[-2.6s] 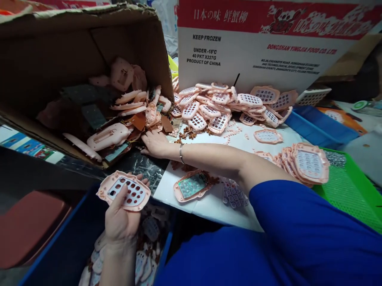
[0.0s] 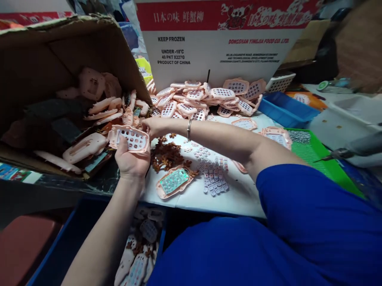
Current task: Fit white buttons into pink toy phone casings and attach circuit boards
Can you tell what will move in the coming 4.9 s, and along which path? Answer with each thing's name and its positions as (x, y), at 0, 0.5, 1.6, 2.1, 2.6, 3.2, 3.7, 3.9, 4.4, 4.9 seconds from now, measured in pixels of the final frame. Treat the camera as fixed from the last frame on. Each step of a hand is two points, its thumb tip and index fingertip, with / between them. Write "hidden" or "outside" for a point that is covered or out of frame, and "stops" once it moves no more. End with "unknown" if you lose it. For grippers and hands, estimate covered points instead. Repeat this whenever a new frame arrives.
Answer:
pink toy phone casing: (130, 139) (145, 136) (121, 179) (202, 191) (243, 188) (237, 189) (229, 189) (229, 190) (227, 195) (215, 194)
bunch of small brown plastic pieces: (150, 131) (177, 126) (191, 129) (185, 133) (179, 138) stops
left hand: (122, 132)/(130, 124) (146, 129)/(151, 121) (115, 172)/(123, 166) (192, 182)/(192, 169) (229, 178)/(241, 173) (225, 174)/(235, 176) (212, 171)/(231, 174) (217, 180)/(228, 174) (215, 188)/(223, 179) (204, 188)/(212, 180)
right hand: (147, 142)/(143, 134) (183, 126)/(179, 127) (192, 133)/(184, 134) (219, 156)/(217, 155) (248, 198)/(237, 192) (238, 199)/(233, 194) (236, 209)/(229, 201) (233, 217)/(228, 205) (231, 213)/(222, 208) (222, 214)/(214, 208)

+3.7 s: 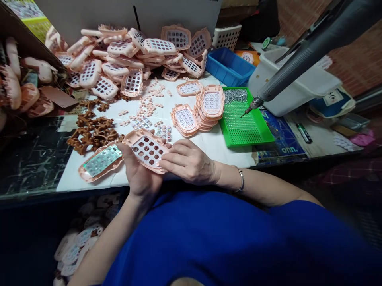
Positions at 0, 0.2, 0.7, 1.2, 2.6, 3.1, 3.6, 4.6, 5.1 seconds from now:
pink toy phone casing: (147, 151) (143, 152) (133, 157) (120, 158) (116, 160) (147, 157) (138, 155) (149, 149) (164, 142)
white button keypad: hidden hidden hidden hidden (148, 131) (144, 138) (143, 154) (150, 149) (162, 143)
left hand: (115, 134)/(151, 135) (113, 142)/(148, 136) (101, 150)/(133, 142) (91, 153)/(125, 146) (69, 148)/(115, 140) (99, 141)/(146, 129) (105, 143)/(148, 128) (122, 132)/(155, 134) (157, 130)/(160, 130)
right hand: (163, 170)/(161, 165) (164, 179)/(159, 169) (160, 175)/(151, 172) (153, 178)/(145, 175) (142, 126)/(142, 122) (146, 134)/(150, 129) (152, 172)/(151, 166) (162, 187)/(154, 166) (172, 164)/(165, 158)

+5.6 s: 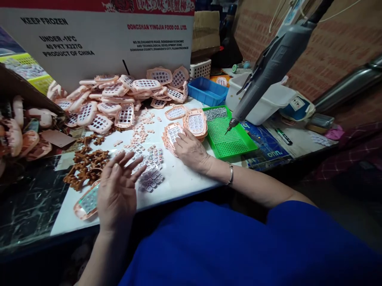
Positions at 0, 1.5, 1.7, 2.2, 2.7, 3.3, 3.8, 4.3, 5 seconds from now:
pink toy phone casing: (125, 115) (125, 115) (119, 114) (86, 132) (63, 139) (40, 183) (14, 204) (6, 212) (41, 191)
pink toy phone casing: (175, 94) (159, 86) (155, 75) (80, 114) outside outside outside outside outside
pink toy phone casing: hidden hidden hidden hidden hidden hidden hidden (87, 118) (80, 112)
left hand: (117, 162)/(123, 155) (133, 121)/(116, 111) (126, 123)/(114, 113) (100, 137)/(89, 132) outside/(50, 136) outside/(18, 149) outside outside outside/(27, 165)
right hand: (174, 146)/(175, 147) (155, 96)/(158, 95) (152, 84)/(154, 83) (121, 114)/(121, 119) (102, 121)/(97, 124) (66, 175)/(61, 180) (10, 197)/(23, 192) (96, 116)/(89, 117) (76, 97)/(81, 99)

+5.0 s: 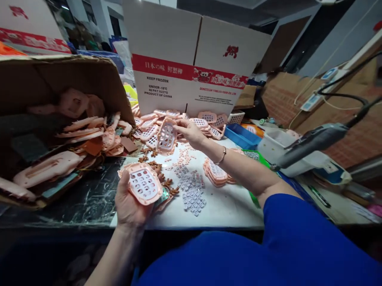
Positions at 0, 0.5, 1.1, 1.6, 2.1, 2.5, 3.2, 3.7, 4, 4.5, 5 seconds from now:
pink toy phone casing: (140, 186) (161, 199) (186, 215) (185, 204) (186, 191) (188, 191) (194, 193) (191, 192) (191, 193) (188, 193) (188, 196)
pink toy phone casing: (167, 136) (184, 221) (184, 208) (185, 201) (193, 197) (194, 197) (200, 198) (198, 198) (198, 199) (194, 197) (192, 201)
left hand: (126, 167)/(138, 165) (188, 174)/(205, 174) (171, 193)/(184, 181) (175, 186)/(180, 176) (189, 188)/(182, 172) (186, 187)/(186, 177) (196, 193)/(192, 181) (193, 195)/(190, 177) (197, 197)/(188, 173) (191, 197)/(181, 174) (188, 198)/(184, 180)

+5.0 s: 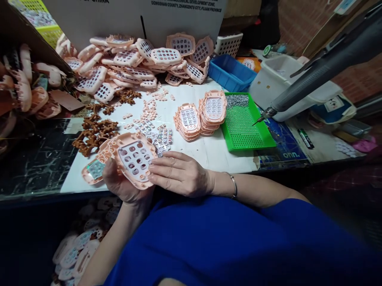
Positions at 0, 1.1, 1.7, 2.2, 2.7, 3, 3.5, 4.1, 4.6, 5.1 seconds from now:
pink toy phone casing: (124, 154) (137, 164) (132, 173) (119, 172) (121, 171) (126, 170) (128, 168) (137, 167) (141, 166) (149, 164)
pink toy phone casing: (136, 159) (142, 158) (135, 168) (121, 165) (124, 165) (128, 164) (130, 161) (142, 162) (148, 161) (152, 157)
white button keypad: hidden hidden hidden hidden hidden (154, 136) (152, 131) (143, 161) (148, 159) (152, 157)
left hand: (109, 157)/(125, 136) (118, 162)/(123, 133) (107, 177)/(113, 141) (86, 172)/(104, 140) (94, 172)/(107, 140) (94, 170)/(108, 138) (104, 166)/(111, 134) (121, 170)/(129, 135) (137, 169)/(139, 141) (128, 157)/(131, 129)
right hand: (158, 183)/(150, 179) (160, 180)/(155, 171) (161, 186)/(159, 183) (167, 129)/(166, 132) (168, 130)/(166, 131) (167, 132)/(162, 134) (164, 124)/(161, 129) (153, 170)/(146, 162) (154, 172)/(145, 166) (201, 144)/(196, 144)

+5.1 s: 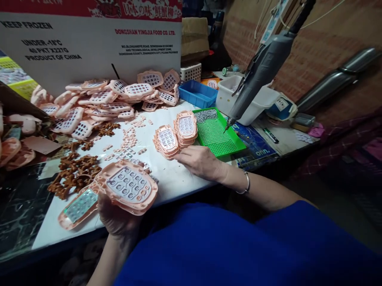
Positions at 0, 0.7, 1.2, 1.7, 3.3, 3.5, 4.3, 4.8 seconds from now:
pink toy phone casing: (167, 139) (167, 139) (166, 137) (162, 118) hidden hidden hidden hidden
pink toy phone casing: (127, 192) (134, 188) (132, 187) (132, 187) hidden (66, 219) (116, 192) (124, 187)
pink toy phone casing: hidden hidden hidden hidden hidden (68, 212) (118, 186) (128, 182)
pink toy phone casing: (128, 185) (137, 181) (135, 180) (135, 180) (158, 119) stops
tall stack of pink casings: (186, 130) (181, 114) (177, 106) stops
short stack of pink casings: (167, 143) (167, 143) (166, 142) (162, 121) (159, 124) stops
white button keypad: (167, 139) (167, 139) (166, 135) (162, 118) hidden hidden hidden hidden
white button keypad: (129, 184) (137, 180) (134, 180) (135, 179) (158, 118) stops
white button keypad: hidden hidden hidden hidden (132, 167) (132, 167) (133, 157) (142, 168)
left hand: (100, 192)/(107, 161) (107, 184)/(119, 158) (111, 184)/(116, 158) (115, 185)/(113, 161) unknown
right hand: (178, 161)/(174, 161) (186, 132)/(180, 132) (168, 149)/(164, 143) (164, 130)/(164, 133) (162, 120)/(162, 124) (138, 159)/(139, 161) (137, 146)/(140, 155) (138, 157)/(136, 153)

